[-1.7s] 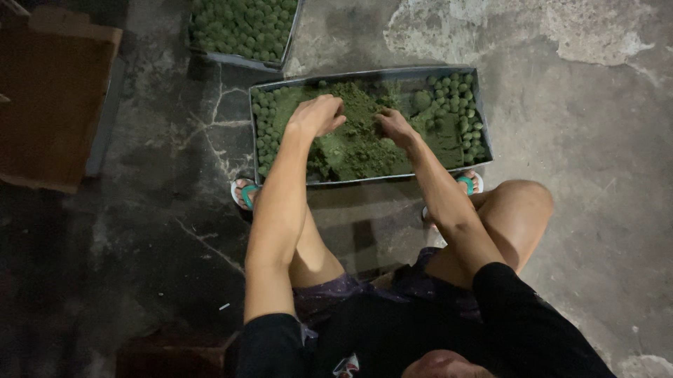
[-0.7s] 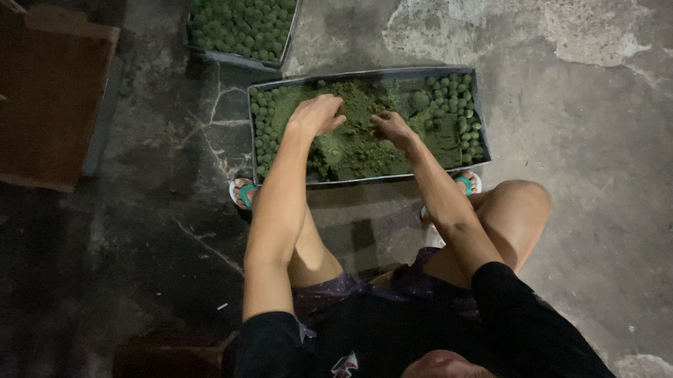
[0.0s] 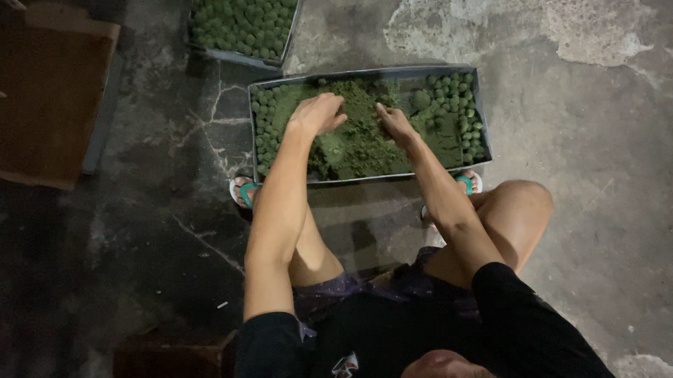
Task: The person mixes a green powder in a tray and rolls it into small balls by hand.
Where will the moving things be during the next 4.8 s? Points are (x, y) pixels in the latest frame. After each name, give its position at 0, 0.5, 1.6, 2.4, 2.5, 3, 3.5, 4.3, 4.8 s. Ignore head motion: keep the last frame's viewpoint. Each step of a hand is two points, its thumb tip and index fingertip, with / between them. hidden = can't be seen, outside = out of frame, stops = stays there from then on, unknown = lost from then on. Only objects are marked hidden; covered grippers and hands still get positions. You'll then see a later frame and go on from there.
green powder: (360, 134) (360, 136) (362, 130) (354, 101) (354, 101) (356, 104) (350, 108) (353, 107) (353, 117)
left hand: (343, 118)/(336, 112) (344, 119)/(336, 114) (338, 137)/(332, 127) (312, 122)/(315, 109) (311, 119)/(313, 107) (315, 119)/(309, 107) (316, 122)/(310, 111) (315, 121)/(309, 109) (317, 118)/(310, 104)
right hand: (378, 104)/(373, 118) (380, 104)/(375, 116) (380, 127)/(380, 130) (308, 143)/(313, 137) (302, 143)/(306, 133) (342, 157)/(340, 135) (371, 141)/(383, 121) (378, 159)/(367, 147) (395, 126)/(390, 124)

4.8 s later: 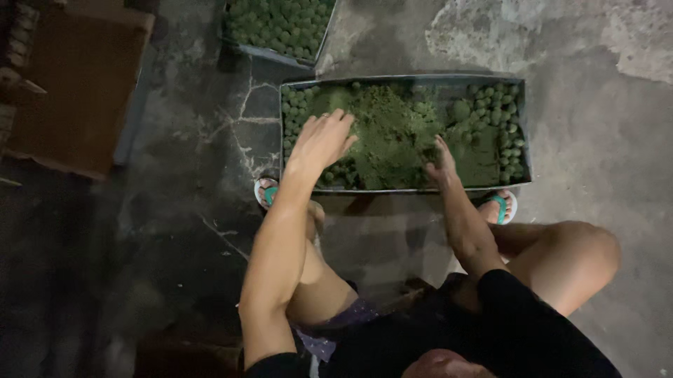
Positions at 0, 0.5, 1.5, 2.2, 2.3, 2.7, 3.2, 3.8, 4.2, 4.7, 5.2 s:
green powder: (391, 138) (390, 153) (387, 155) stops
right hand: (434, 138)/(429, 134) (456, 82)/(447, 101) (429, 90)/(415, 101) (415, 96)/(405, 102) (414, 97)/(403, 100) (409, 100)/(403, 100) (410, 102)/(407, 98) (417, 95)/(404, 103) (409, 101)/(402, 108) (423, 93)/(410, 102) (428, 95)/(408, 104)

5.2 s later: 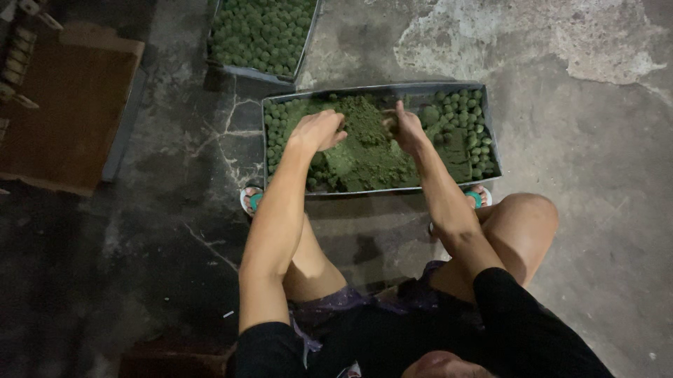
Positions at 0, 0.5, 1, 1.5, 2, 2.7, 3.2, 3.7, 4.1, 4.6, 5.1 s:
green powder: (368, 147) (367, 147) (367, 148) (368, 149) (368, 148) (369, 147) (359, 147) (359, 147) (357, 134) (364, 122) (354, 128)
left hand: (343, 135)/(336, 127) (343, 138)/(334, 130) (342, 138)/(334, 131) (343, 138)/(335, 130) (341, 140)/(335, 133) (316, 152)/(312, 143) unknown
right hand: (401, 104)/(384, 114) (398, 103)/(382, 119) (394, 106)/(383, 120) (389, 113)/(380, 121) (390, 114)/(380, 124) (393, 143)/(394, 160) (379, 167)/(378, 173) (329, 174)/(329, 168) (363, 156)/(385, 133) (337, 145)/(349, 121) (319, 157)/(314, 149)

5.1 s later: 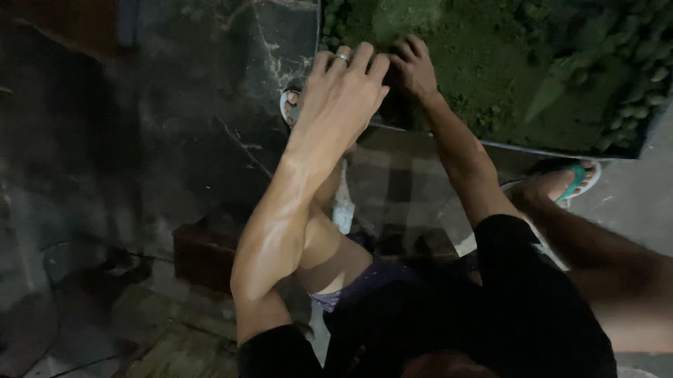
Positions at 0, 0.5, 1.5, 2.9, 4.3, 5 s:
green powder: (463, 63) (461, 87) (474, 106) stops
large green dough lump: (582, 25) (582, 25) outside (547, 36) (540, 41) (583, 21)
left hand: (382, 87)/(376, 55) (404, 105)/(401, 73) (446, 114)/(446, 87) (444, 124)/(445, 96) (433, 127)/(434, 103) (430, 129)/(429, 103)
right hand: (393, 64)/(389, 50) (515, 66)/(513, 72) outside/(642, 3) (574, 54)/(555, 75) (555, 68)/(550, 64) (646, 47)/(605, 36)

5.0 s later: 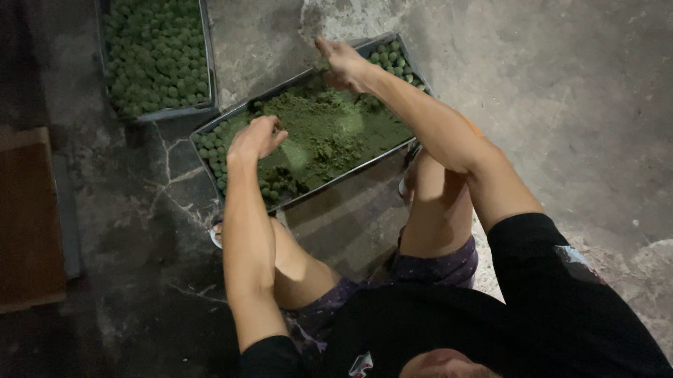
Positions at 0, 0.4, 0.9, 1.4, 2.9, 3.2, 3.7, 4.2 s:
large green dough lump: (328, 71) (334, 79) (332, 75) (335, 75) (336, 77) (331, 86) (330, 84) (329, 75)
right hand: (318, 41)/(316, 56) (315, 64)/(323, 75) (322, 40)/(314, 66) (319, 62)/(322, 59) (321, 47)/(321, 66) (316, 63)/(324, 90) (314, 62)/(319, 74) (319, 50)/(324, 69)

